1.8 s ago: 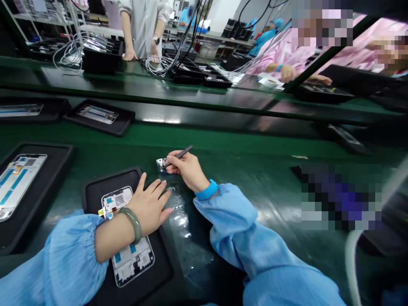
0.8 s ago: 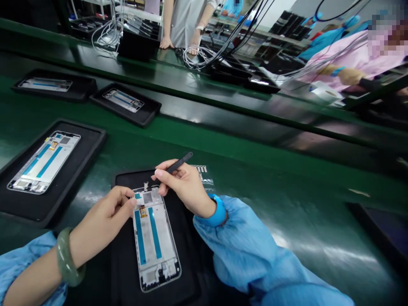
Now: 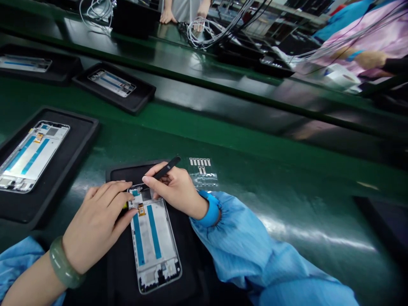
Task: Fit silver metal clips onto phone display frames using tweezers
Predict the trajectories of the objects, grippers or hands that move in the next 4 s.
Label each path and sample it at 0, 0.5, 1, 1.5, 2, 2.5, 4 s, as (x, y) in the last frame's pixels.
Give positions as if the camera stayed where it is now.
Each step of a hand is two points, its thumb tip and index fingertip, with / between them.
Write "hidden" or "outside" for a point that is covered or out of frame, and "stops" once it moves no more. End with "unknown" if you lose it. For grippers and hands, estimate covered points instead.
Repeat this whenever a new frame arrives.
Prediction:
black tweezers: (164, 171) (162, 172) (162, 172) (162, 171) (161, 171) (172, 165) (162, 177)
left hand: (134, 208)/(134, 199) (133, 209)/(134, 201) (134, 209)/(138, 197) (134, 209)/(136, 196) (132, 208)/(141, 195) (133, 208)/(142, 194) (132, 206)/(142, 190)
right hand: (143, 178)/(147, 178) (143, 179)/(146, 179) (143, 180)/(144, 179) (143, 180)/(146, 179) (143, 180)/(145, 178) (150, 169)/(154, 166) (145, 180)/(144, 179)

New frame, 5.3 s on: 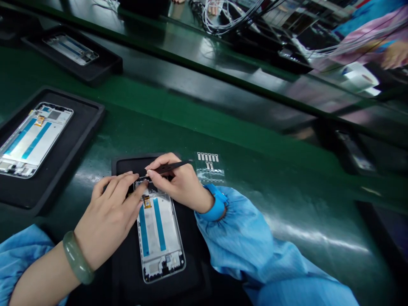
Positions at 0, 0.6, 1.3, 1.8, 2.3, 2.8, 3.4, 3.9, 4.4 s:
black tweezers: (167, 168) (165, 177) (160, 167) (169, 165) (181, 160) (164, 173) (158, 178) (172, 153) (244, 120)
black tray with phone display frame: (159, 231) (159, 231) (159, 231) (159, 231) (159, 231) (159, 231) (159, 231) (158, 232) (198, 105)
left hand: (137, 199)/(147, 183) (137, 198)/(146, 183) (139, 200)/(146, 183) (139, 200)/(148, 183) (139, 199)/(147, 184) (139, 199)/(147, 184) (139, 198)/(145, 186) (136, 193)/(146, 189) (98, 165)/(89, 147)
right hand: (150, 172)/(150, 170) (146, 179)/(145, 176) (144, 173)/(145, 169) (152, 168)/(154, 168) (155, 166)/(157, 165) (148, 175)/(147, 174) (147, 178)/(144, 180) (165, 160)/(165, 152) (232, 124)/(232, 132)

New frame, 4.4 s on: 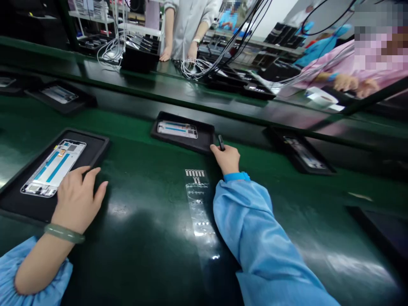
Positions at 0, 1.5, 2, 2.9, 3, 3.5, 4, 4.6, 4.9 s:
black tweezers: (221, 142) (219, 175) (221, 176) (215, 174) (215, 174) (226, 173) (205, 184) (172, 177) (171, 177)
black tray with phone display frame: (183, 133) (157, 119) stops
black tray with phone display frame: (54, 174) (160, 240) stops
small silver metal clip: hidden hidden hidden (197, 179) (197, 179) (199, 177) (172, 192) (147, 189) (147, 189)
left hand: (104, 182)/(97, 169) (200, 191)/(198, 175) (197, 184)/(197, 181) (197, 185)/(197, 184) (197, 186)/(197, 183) (201, 185)/(196, 179) (171, 199)/(168, 202) (138, 211)/(141, 201) (139, 211)/(141, 202)
right hand: (212, 145)/(214, 151) (206, 173)/(209, 174) (208, 173)/(210, 175) (202, 173)/(206, 173) (202, 173)/(207, 173) (216, 168)/(215, 171) (185, 187)/(190, 185) (153, 180)/(159, 180) (153, 181)/(159, 180)

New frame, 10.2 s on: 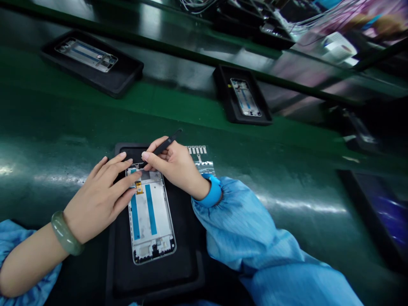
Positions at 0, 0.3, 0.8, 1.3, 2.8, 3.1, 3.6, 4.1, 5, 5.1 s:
black tweezers: (161, 147) (161, 148) (161, 149) (165, 149) (149, 162) (160, 150) (158, 150) (156, 152) (160, 148) (159, 150)
right hand: (140, 156)/(148, 153) (141, 156)/(148, 153) (141, 159)/(146, 157) (144, 156)/(150, 144) (140, 163)/(135, 163) (141, 157)/(144, 155) (139, 158)/(142, 155) (137, 161)/(139, 157) (143, 155)/(145, 154) (143, 156)/(144, 155)

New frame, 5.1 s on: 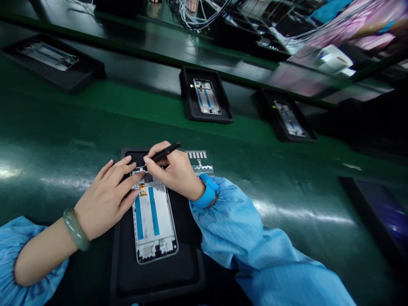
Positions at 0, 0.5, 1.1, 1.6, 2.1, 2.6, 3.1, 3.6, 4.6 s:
black tweezers: (163, 154) (160, 159) (161, 160) (160, 158) (158, 156) (164, 152) (223, 138) (249, 135) (235, 130)
black tray with phone display frame: (157, 222) (157, 222) (157, 222) (157, 222) (157, 222) (157, 222) (159, 213) (167, 213) (117, 66)
black tray with phone display frame: (206, 96) (206, 96) (206, 96) (206, 96) (206, 96) (206, 96) (206, 96) (206, 96) (181, 84)
left hand: (136, 191)/(144, 174) (136, 191)/(144, 174) (136, 191)/(144, 174) (136, 191)/(143, 174) (135, 190)/(143, 174) (135, 191)/(143, 173) (195, 212)/(177, 204) (205, 210)/(187, 197) (158, 110)/(162, 98)
right hand: (147, 159)/(148, 158) (145, 162)/(145, 161) (145, 163)/(145, 162) (143, 164)/(144, 161) (140, 164)/(143, 158) (146, 158)/(149, 155) (198, 131)/(203, 130) (231, 127)/(234, 130) (217, 126)/(219, 128)

